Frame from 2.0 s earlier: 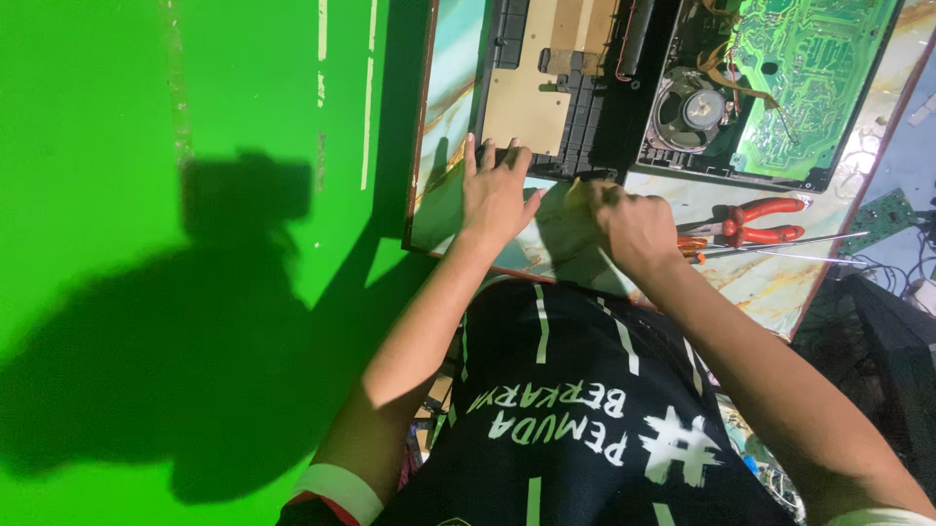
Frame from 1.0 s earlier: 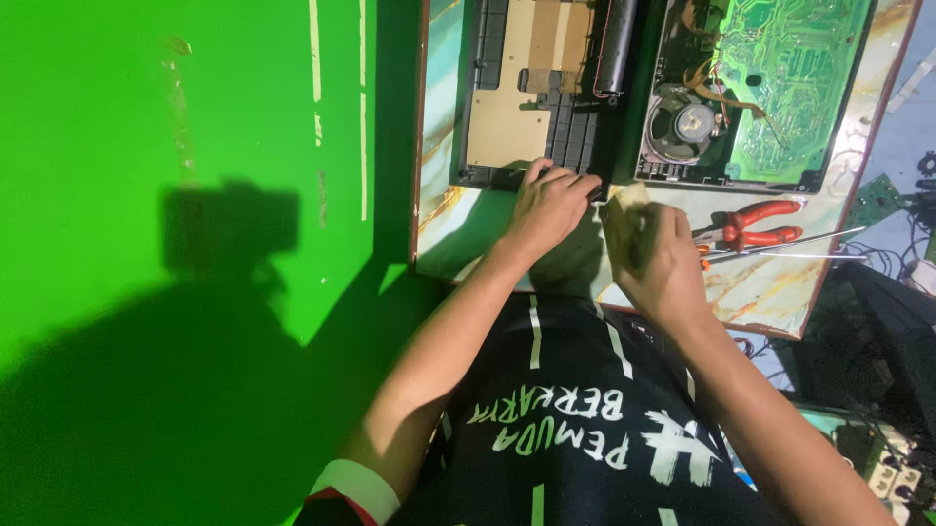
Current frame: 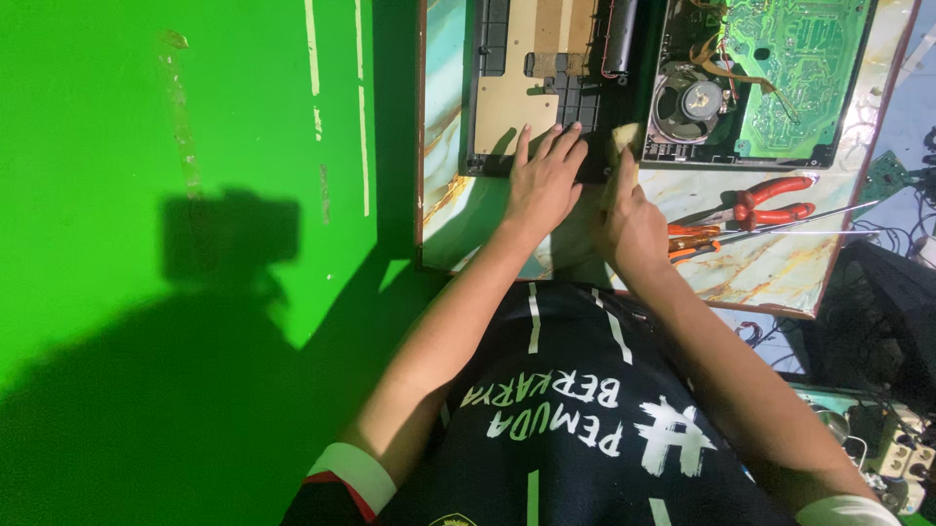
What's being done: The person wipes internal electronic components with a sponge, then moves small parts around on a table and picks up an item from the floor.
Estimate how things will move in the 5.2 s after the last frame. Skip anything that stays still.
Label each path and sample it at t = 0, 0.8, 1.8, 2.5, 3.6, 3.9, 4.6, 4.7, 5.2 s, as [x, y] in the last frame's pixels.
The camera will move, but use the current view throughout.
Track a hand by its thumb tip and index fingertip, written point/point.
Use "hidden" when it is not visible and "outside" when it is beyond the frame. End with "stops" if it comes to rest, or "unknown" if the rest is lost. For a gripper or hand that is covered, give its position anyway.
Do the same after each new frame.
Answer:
yellow sponge: [623, 143] [607, 217] [575, 161] [503, 143] [472, 184] [471, 183] [465, 162] [479, 152] [460, 78]
left hand: [576, 188]/[582, 142] [569, 199]/[582, 142] [488, 192]/[498, 133] [463, 184]/[473, 116] [449, 166]/[455, 155] [451, 168]/[458, 157] [433, 162]/[447, 139] [430, 162]/[440, 134] [481, 124]/[467, 75]
right hand: [597, 214]/[634, 147] [618, 264]/[610, 213] [560, 234]/[581, 156] [508, 208]/[510, 148] [517, 208]/[494, 175] [515, 203]/[493, 169] [493, 189]/[492, 145] [496, 184]/[502, 133] [473, 97]/[469, 45]

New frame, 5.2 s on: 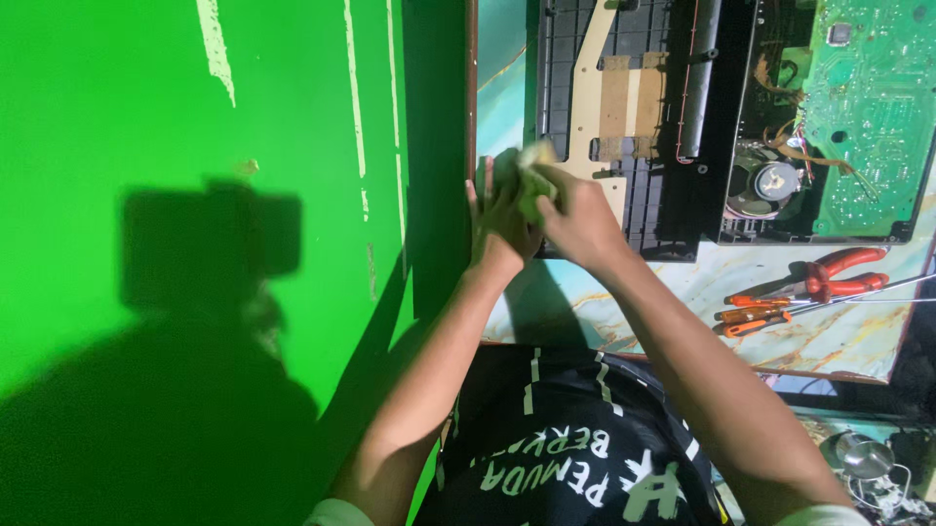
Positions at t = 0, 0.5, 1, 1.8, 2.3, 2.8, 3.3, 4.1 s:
yellow sponge: [535, 175] [560, 115] [714, 51] [610, 19] [537, 91] [557, 48] [664, 1] [659, 32]
left hand: [544, 207]/[530, 160] [551, 211]/[527, 160] [548, 216]/[556, 157] [541, 212]/[546, 165] [542, 193]/[550, 154] [532, 202]/[545, 175] [568, 110]/[582, 65] [547, 128]/[560, 73]
right hand: [548, 193]/[545, 144] [557, 205]/[574, 130] [692, 121]/[731, 52] [600, 92]/[626, 17] [548, 98]/[560, 60] [579, 92]/[573, 76] [638, 48]/[648, 43] [654, 83]/[657, 40]

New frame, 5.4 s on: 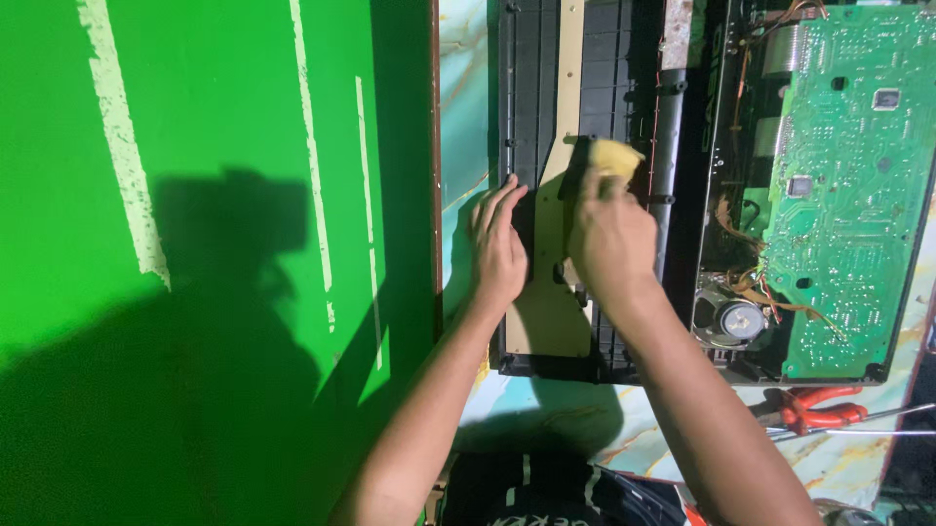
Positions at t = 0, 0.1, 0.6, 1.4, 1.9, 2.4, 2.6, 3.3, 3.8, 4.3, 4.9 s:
yellow sponge: [613, 162] [553, 217] [636, 130] [506, 148] [510, 167] [592, 152] [619, 142] [611, 152] [499, 207] [535, 163] [523, 225]
left hand: [506, 226]/[522, 186] [501, 253]/[522, 191] [510, 241]/[523, 210] [539, 241]/[533, 219] [536, 243]/[536, 217] [512, 267]/[520, 233] [513, 253]/[517, 211] [520, 228]/[493, 174] [498, 259]/[464, 183] [462, 259]/[426, 202] [396, 304]/[390, 254]
right hand: [594, 217]/[609, 174] [573, 248]/[583, 220] [615, 208]/[619, 161] [537, 170]/[533, 145] [542, 186]/[531, 158] [612, 199]/[607, 151] [616, 203]/[653, 143] [600, 209]/[626, 161] [523, 255]/[502, 197] [541, 235]/[550, 167] [544, 264]/[529, 226]

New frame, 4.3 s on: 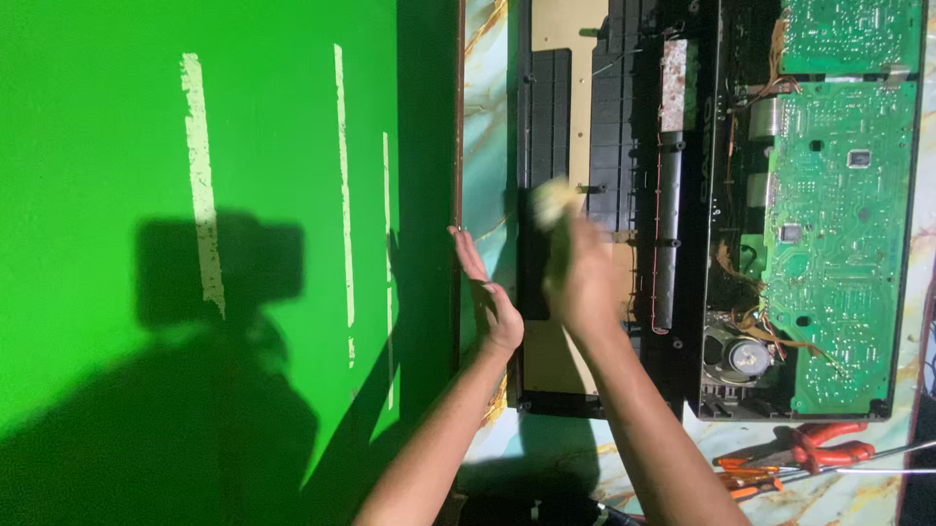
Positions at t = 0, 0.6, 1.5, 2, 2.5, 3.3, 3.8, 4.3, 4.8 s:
yellow sponge: [554, 205] [542, 261] [471, 301] [589, 324] [626, 322] [662, 296] [643, 268] [668, 160] [656, 212]
left hand: [490, 290]/[454, 239] [434, 329]/[427, 284] [498, 350]/[457, 315] [543, 334]/[537, 293] [583, 298]/[589, 253] [541, 292]/[586, 245] [561, 305]/[577, 250] [552, 310]/[546, 288] [570, 293]/[576, 248]
right hand: [560, 269]/[568, 208] [562, 296]/[549, 261] [506, 323]/[503, 285] [627, 329]/[623, 317] [638, 327]/[653, 326] [693, 307]/[702, 280] [669, 274]/[689, 266] [673, 224]/[677, 198] [685, 229]/[674, 187]

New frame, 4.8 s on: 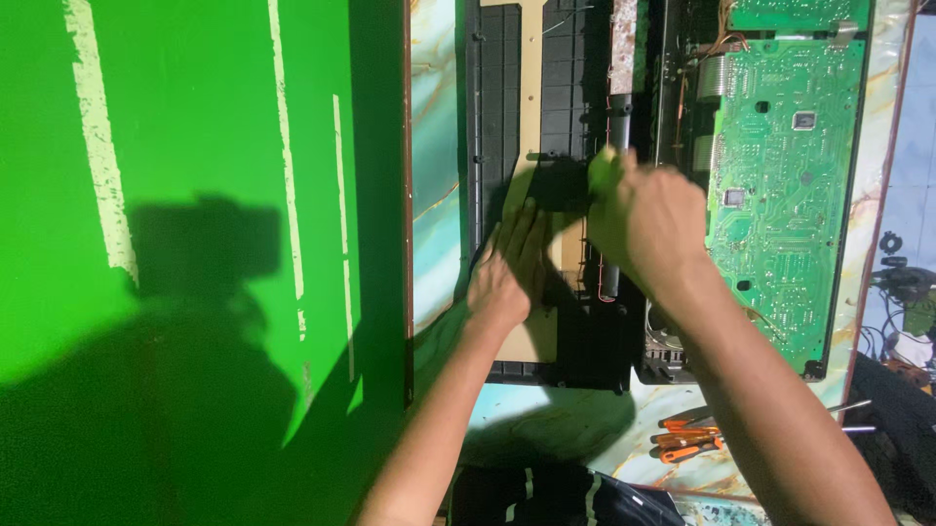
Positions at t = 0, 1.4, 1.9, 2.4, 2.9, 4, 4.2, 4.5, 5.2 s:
yellow sponge: [604, 175] [577, 188] [574, 229] [584, 357] [569, 311] [579, 296] [545, 311] [518, 328] [494, 301]
left hand: [520, 260]/[527, 214] [506, 263]/[524, 207] [491, 268]/[535, 211] [536, 257]/[537, 214] [515, 262]/[537, 217] [489, 358]/[485, 298] [503, 369]/[484, 314] [504, 372]/[491, 327] [473, 383]/[474, 376]
right hand: [631, 192]/[622, 149] [600, 241]/[588, 192] [577, 274]/[584, 224] [577, 400]/[583, 369] [583, 363]/[584, 313] [591, 351]/[599, 302] [570, 342]/[568, 293] [564, 349]/[532, 310] [509, 327]/[495, 284]

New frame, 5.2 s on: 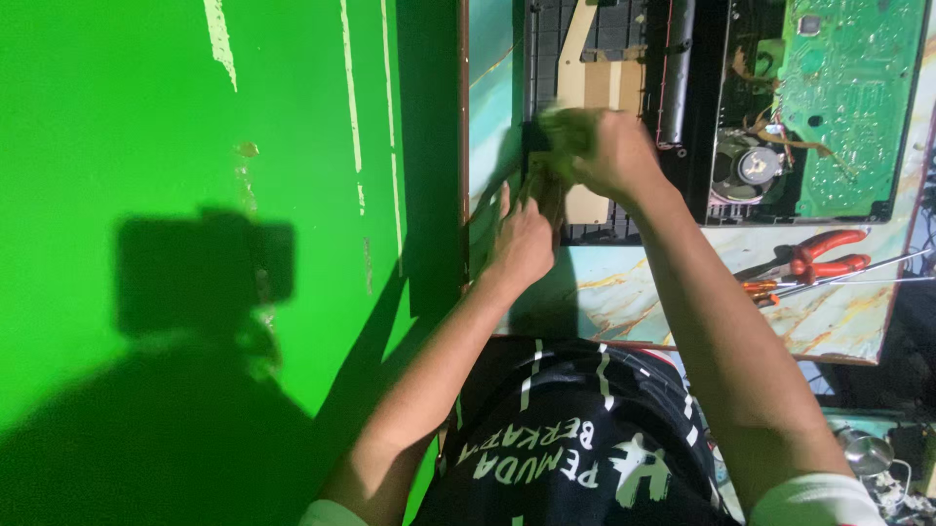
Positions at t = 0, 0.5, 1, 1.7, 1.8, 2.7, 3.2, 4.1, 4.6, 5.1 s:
yellow sponge: [565, 131] [559, 152] [575, 202] [555, 204] [578, 200] [570, 230] [549, 245] [670, 251] [646, 297] [676, 265]
left hand: [532, 242]/[532, 239] [464, 195]/[453, 162] [466, 184]/[474, 153] [516, 244]/[503, 221] [524, 248]/[507, 226] [500, 237]/[499, 239] [498, 218]/[504, 209] [555, 223]/[559, 189] [574, 242]/[570, 198] [600, 266]/[607, 225]
right hand: [579, 157]/[565, 115] [568, 192]/[573, 160] [571, 211]/[574, 195] [578, 209]/[581, 191] [600, 206]/[608, 188] [592, 233]/[599, 215] [562, 282]/[561, 240] [673, 287]/[666, 265] [682, 325]/[661, 303] [709, 313]/[688, 286]

